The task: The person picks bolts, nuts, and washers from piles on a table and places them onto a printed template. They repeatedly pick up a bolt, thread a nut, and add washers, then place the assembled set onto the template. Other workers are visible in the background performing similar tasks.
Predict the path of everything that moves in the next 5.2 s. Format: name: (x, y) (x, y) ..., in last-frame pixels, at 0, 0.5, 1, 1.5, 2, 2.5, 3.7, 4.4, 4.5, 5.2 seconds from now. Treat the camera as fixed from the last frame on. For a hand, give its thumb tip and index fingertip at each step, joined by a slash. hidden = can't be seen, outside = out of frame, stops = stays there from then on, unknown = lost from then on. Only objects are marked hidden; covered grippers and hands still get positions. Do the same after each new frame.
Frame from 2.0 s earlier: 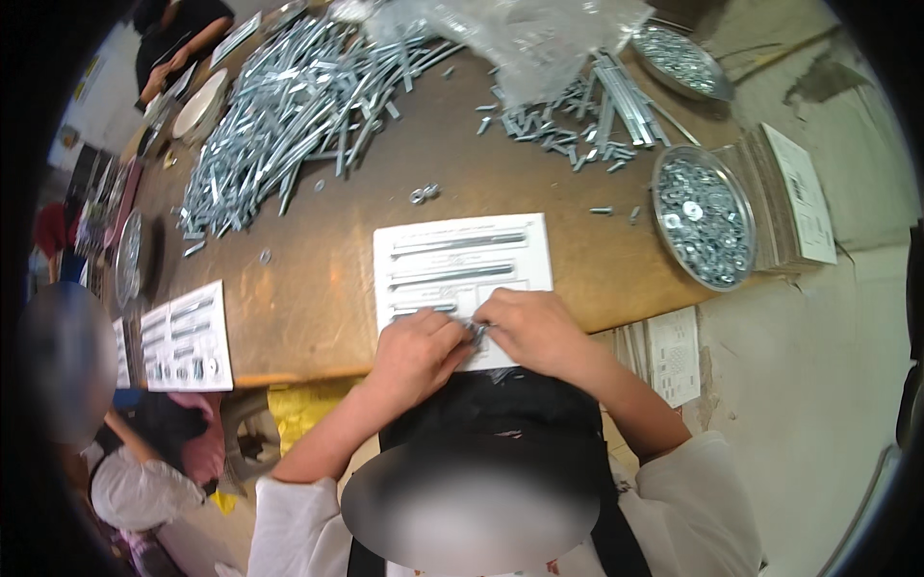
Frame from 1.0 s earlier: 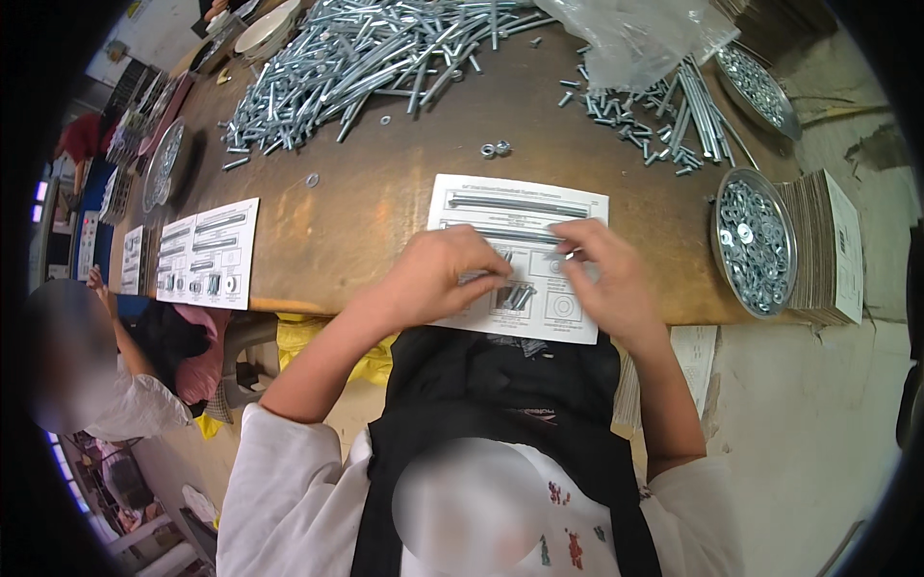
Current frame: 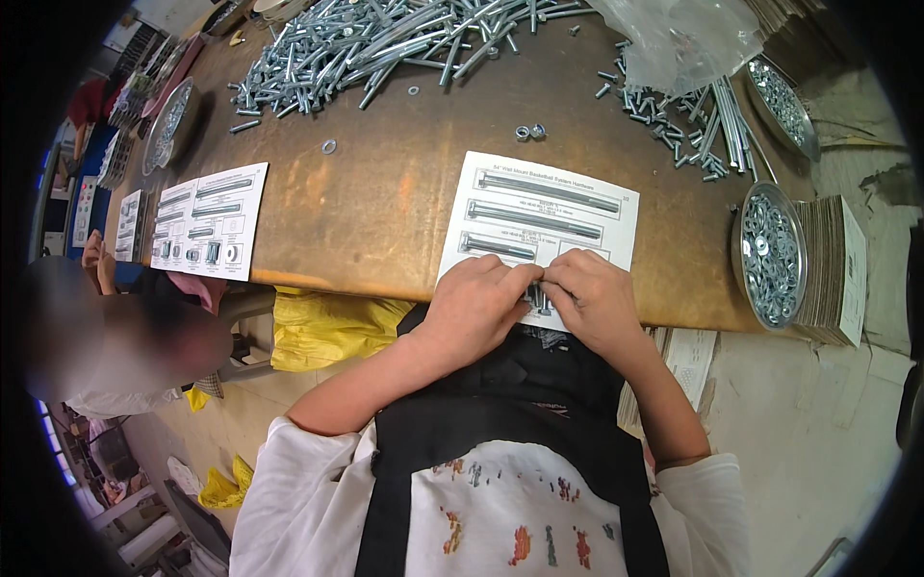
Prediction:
stack of silver washers: hidden hidden hidden hidden hidden hidden (779, 310) (729, 297) (723, 295) (639, 276)
left hand: (522, 309)/(535, 276) (521, 311)/(521, 304) (539, 308)/(540, 269) (531, 308)/(535, 273) (665, 415)/(661, 391) (597, 459)/(600, 428) (651, 371)/(607, 382) (634, 352)/(610, 371) (636, 353)/(611, 373) (636, 251)/(658, 257)
right hand: (549, 287)/(547, 278) (554, 284)/(556, 279) (556, 278)/(554, 272) (556, 284)/(553, 272) (737, 90)/(727, 80) (161, 64)/(171, 44) (776, 311)/(779, 306) (777, 311)/(775, 311) (777, 309)/(776, 309) (642, 285)/(663, 244)

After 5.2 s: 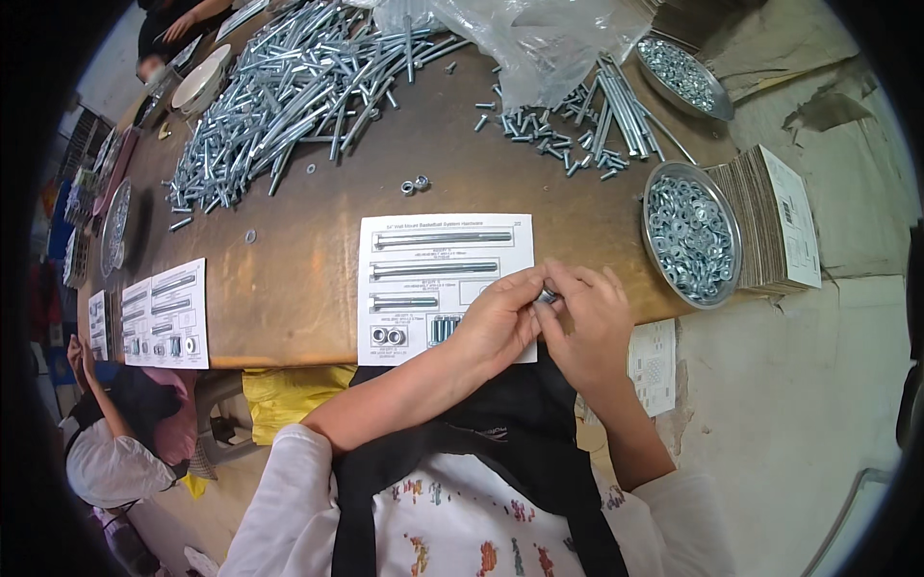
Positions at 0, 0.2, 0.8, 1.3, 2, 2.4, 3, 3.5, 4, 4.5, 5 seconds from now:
printed template card loaded with hardware: (446, 287) (446, 287) (446, 287) (446, 287) (446, 287) (446, 287) (447, 294) (395, 295) (275, 310) (255, 304) (255, 304)
white printed template card: hidden hidden hidden hidden hidden hidden hidden (451, 302) (451, 302) (451, 302) (459, 282)
bunch of small silver bolts: (445, 329) (445, 329) (445, 329) (445, 329) (445, 329) (445, 329) (445, 340) (388, 341) (270, 344) (250, 339) (250, 339)
stack of silver washers: (547, 294) (543, 299) (550, 320) (530, 322) (514, 329) (500, 332) (502, 341) (444, 337) (311, 338) (280, 336) (280, 336)
left hand: (534, 273)/(561, 272) (536, 274)/(561, 270) (544, 290)/(563, 291) (491, 371)/(515, 370) (497, 317)/(526, 309) (390, 333)/(402, 333) (372, 365)/(376, 358) (326, 372)/(332, 366) (235, 384)/(239, 369) (359, 373)/(352, 341) (475, 368)/(493, 334)
right hand: (547, 304)/(554, 261) (548, 311)/(568, 253) (551, 333)/(558, 261) (534, 336)/(529, 288) (520, 342)/(521, 321) (583, 235)/(582, 217) (550, 220)/(556, 221) (475, 212)/(479, 216) (341, 219)/(345, 221) (469, 173)/(466, 166) (633, 140)/(635, 136)

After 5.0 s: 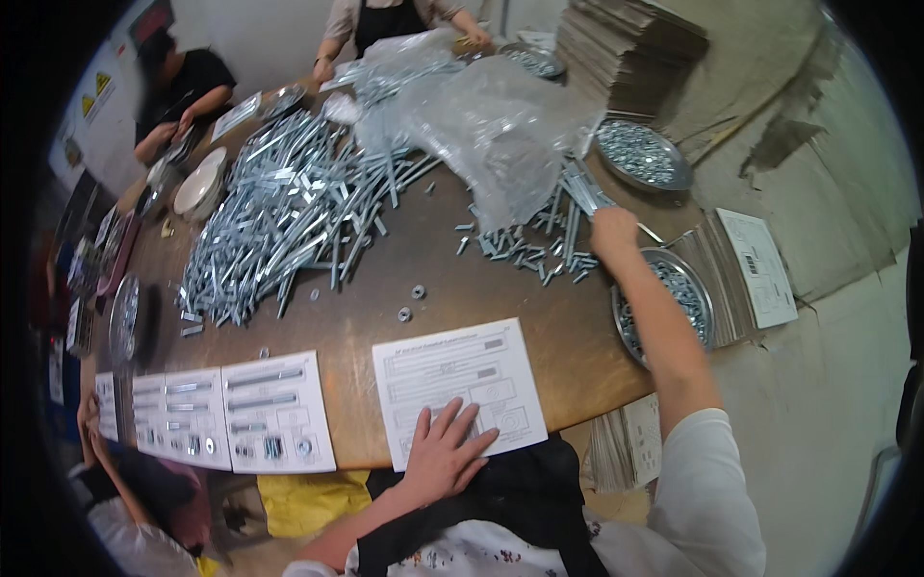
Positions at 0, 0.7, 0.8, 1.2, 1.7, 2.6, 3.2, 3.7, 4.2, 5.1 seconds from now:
long silver hex bolt: hidden (447, 338) (443, 342) (450, 357) stops
silver hex nut: (404, 313) (404, 313) (404, 313) (404, 313) (404, 313) (404, 313) (405, 313) (411, 448) stops
silver hex nut: (419, 291) (419, 291) (419, 291) (419, 291) (419, 291) (419, 291) (421, 290) (423, 448) stops
left hand: (480, 464)/(493, 434) (389, 384)/(384, 365) (388, 377)/(383, 359) (393, 371)/(393, 359) (355, 296)/(341, 282) (396, 412)/(395, 405) (407, 323)/(400, 309) (412, 453)/(410, 436) (274, 349)/(267, 341) (428, 429)/(425, 423)
right hand: (600, 231)/(601, 227) (408, 364)/(404, 360) (407, 367)/(402, 361) (509, 354)/(506, 336) (519, 330)/(517, 319) (446, 388)/(432, 378) (431, 298)/(426, 284) (432, 436)/(427, 432) (451, 413)/(444, 409) (432, 409)/(427, 403)

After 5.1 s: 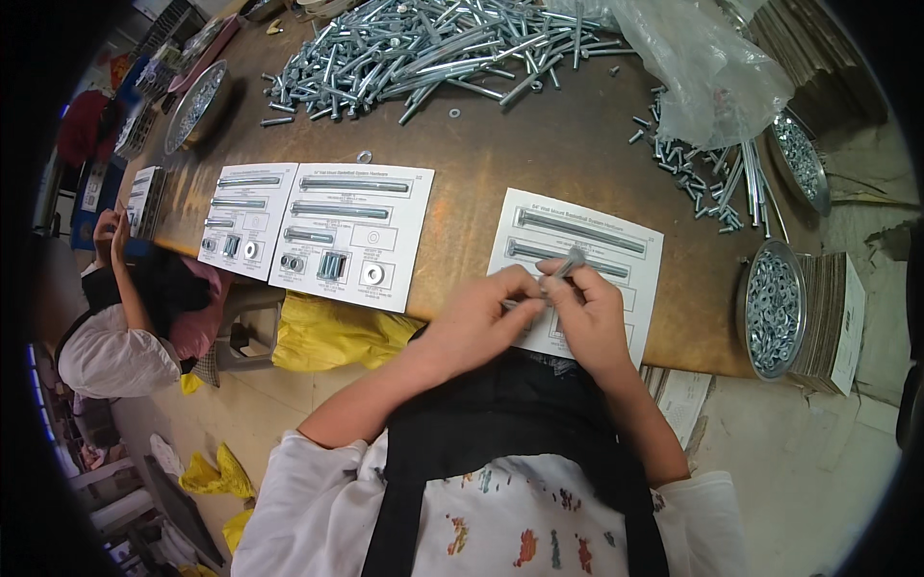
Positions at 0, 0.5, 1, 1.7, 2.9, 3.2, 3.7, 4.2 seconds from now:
short silver hex bolt: (563, 271) (526, 280) stops
bunch of small silver bolts: hidden hidden hidden (674, 193) (551, 319) (551, 319) (563, 316) (563, 321)
left hand: (534, 304)/(532, 296) (496, 289)/(500, 267) (496, 293)/(496, 275) (671, 195)/(673, 181) (670, 228)/(690, 218) (668, 213)/(675, 212) (558, 339)/(552, 329) (559, 341)/(568, 307)
right hand: (550, 284)/(544, 275) (542, 295)/(545, 280) (556, 297)/(557, 289) (690, 205)/(699, 201) (697, 251)/(700, 223) (682, 241)/(687, 237) (572, 309)/(574, 301) (587, 317)/(584, 310)

